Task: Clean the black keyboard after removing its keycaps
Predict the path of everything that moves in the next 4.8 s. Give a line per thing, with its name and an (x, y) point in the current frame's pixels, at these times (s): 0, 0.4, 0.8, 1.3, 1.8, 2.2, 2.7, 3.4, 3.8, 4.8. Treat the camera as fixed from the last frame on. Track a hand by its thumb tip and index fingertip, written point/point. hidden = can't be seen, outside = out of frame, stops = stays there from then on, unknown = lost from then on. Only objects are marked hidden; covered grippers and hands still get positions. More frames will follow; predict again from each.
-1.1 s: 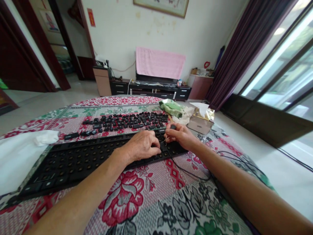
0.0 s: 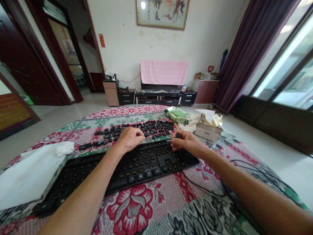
wire keycap puller with black handle: (178, 136) (177, 137) (175, 142) (171, 151) (171, 155) (169, 157) (168, 155) (172, 147) (173, 143) (174, 140)
black keycap: (165, 169) (165, 169) (165, 169) (165, 169) (165, 169) hidden hidden (164, 164) (161, 156) hidden
left hand: (144, 137)/(143, 138) (148, 137)/(147, 138) (149, 140)/(148, 139) (146, 145)/(145, 147) (147, 149)/(145, 149) (147, 148)/(145, 149) (147, 148)/(145, 149) (146, 148)/(145, 148) (158, 160)/(158, 159) (144, 143)/(145, 140)
right hand: (170, 140)/(174, 140) (170, 140)/(174, 141) (169, 147)/(170, 145) (165, 161)/(165, 158) (166, 165)/(165, 164) (166, 166)/(164, 167) (164, 167)/(162, 166) (167, 153)/(168, 150) (166, 147)/(168, 146) (166, 143)/(168, 141)

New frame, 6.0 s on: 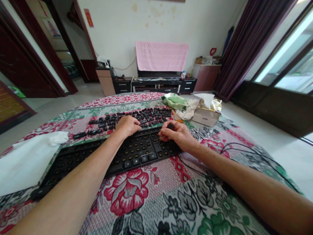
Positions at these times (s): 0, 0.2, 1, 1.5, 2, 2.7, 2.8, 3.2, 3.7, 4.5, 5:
wire keycap puller with black handle: (170, 127) (170, 127) (166, 129) (160, 135) (160, 140) (158, 149) (157, 145) (158, 137) (159, 140) (166, 134) (166, 134)
black keycap: (152, 156) (152, 156) (152, 156) (152, 156) (152, 156) (152, 156) (152, 156) (152, 156) (152, 156) (152, 156) (154, 148)
left hand: (141, 127)/(140, 125) (141, 128)/(140, 126) (137, 133)/(136, 131) (136, 134)/(136, 135) (135, 136)/(137, 132) (135, 136)/(136, 132) (135, 136)/(136, 133) (135, 136)/(136, 133) (135, 136)/(136, 133) (137, 136)/(139, 137) (149, 157)/(149, 156)
right hand: (161, 129)/(164, 130) (161, 129)/(164, 130) (158, 134)/(161, 132) (152, 142)/(153, 139) (153, 144)/(153, 142) (151, 152)/(150, 153) (151, 149)/(150, 150) (151, 143)/(151, 141) (150, 144)/(152, 143) (156, 135)/(160, 134) (156, 135)/(160, 134)

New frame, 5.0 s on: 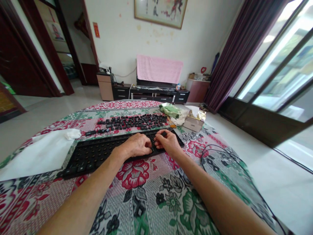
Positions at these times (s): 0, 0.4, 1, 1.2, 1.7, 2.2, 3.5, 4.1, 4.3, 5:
wire keycap puller with black handle: (163, 134) (163, 130) (162, 129) (162, 130) (160, 131) (159, 132) (153, 137) (151, 141) stops
left hand: (150, 150)/(149, 151) (146, 145)/(146, 145) (137, 129)/(136, 129) (138, 129)/(137, 129) (138, 129)/(137, 128) (138, 128)/(137, 128) (135, 137)/(134, 133) stops
right hand: (156, 135)/(158, 134) (156, 129)/(158, 128) (156, 130)/(158, 128) (156, 130)/(158, 129) (154, 131)/(154, 130) (153, 132)/(154, 131) (151, 142)/(148, 141) (148, 143)/(146, 145) (147, 145)/(145, 146) (148, 146)/(146, 146)

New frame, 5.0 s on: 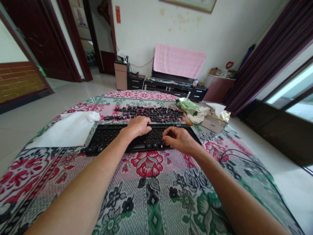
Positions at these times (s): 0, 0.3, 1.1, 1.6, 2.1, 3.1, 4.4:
wire keycap puller with black handle: (169, 134) (168, 134) (173, 126) (171, 128) (171, 127) (171, 128) (162, 135)
black keycap: (160, 146) (160, 146) (162, 134) (156, 132) hidden hidden hidden
left hand: (150, 128)/(150, 125) (151, 128)/(150, 125) (159, 133)/(160, 133) (154, 132)/(154, 133) (147, 119)/(146, 118) (145, 119)/(143, 119) (144, 123)/(143, 123)
right hand: (164, 139)/(163, 138) (163, 140)/(162, 140) (167, 127)/(167, 128) (165, 129)/(165, 129) (166, 129)/(165, 130) (166, 130)/(165, 130) (156, 142)/(155, 143)

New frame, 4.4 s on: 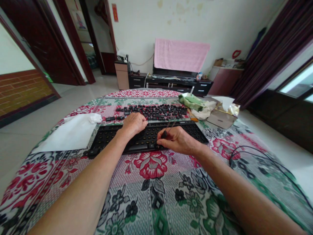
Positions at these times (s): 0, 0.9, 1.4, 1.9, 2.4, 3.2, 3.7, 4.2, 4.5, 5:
wire keycap puller with black handle: (165, 134) (172, 127) (170, 127) (169, 127) (173, 125) (175, 124) (174, 123) (173, 124) (165, 130) (161, 134)
black keycap: (157, 146) (162, 137) (161, 135) (161, 136) (160, 134) hidden hidden hidden hidden hidden
left hand: (146, 122)/(145, 123) (159, 137)/(156, 137) (156, 135)/(157, 138) (158, 137)/(158, 137) (156, 135)/(157, 137) (144, 120)/(142, 121) (145, 119)/(142, 122) (144, 120)/(142, 121) (144, 120)/(141, 123) (143, 120)/(141, 124)
right hand: (159, 142)/(158, 143) (164, 128)/(165, 129) (164, 130)/(164, 129) (164, 131)/(164, 130) (168, 127)/(168, 126) (170, 123)/(170, 125) (169, 124)/(169, 127) (168, 125)/(168, 127) (159, 134)/(159, 135) (154, 141)/(154, 142)

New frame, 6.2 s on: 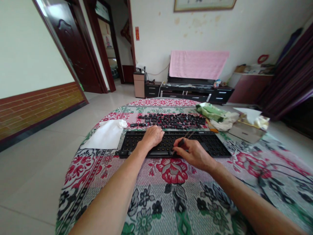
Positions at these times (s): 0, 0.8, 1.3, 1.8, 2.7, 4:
wire keycap puller with black handle: (181, 143) (180, 146) (181, 142) (187, 136) (179, 132) (179, 132)
black keycap: (172, 153) (172, 153) (173, 152) (175, 144) (172, 141) hidden
left hand: (163, 132)/(161, 135) (163, 132)/(161, 135) (163, 132)/(161, 134) (171, 136)/(168, 136) (171, 144)/(170, 145) (158, 126)/(157, 125)
right hand: (175, 148)/(174, 148) (176, 150)/(174, 150) (175, 147)/(174, 147) (181, 138)/(181, 138) (174, 137)/(174, 138) (172, 133)/(173, 134)

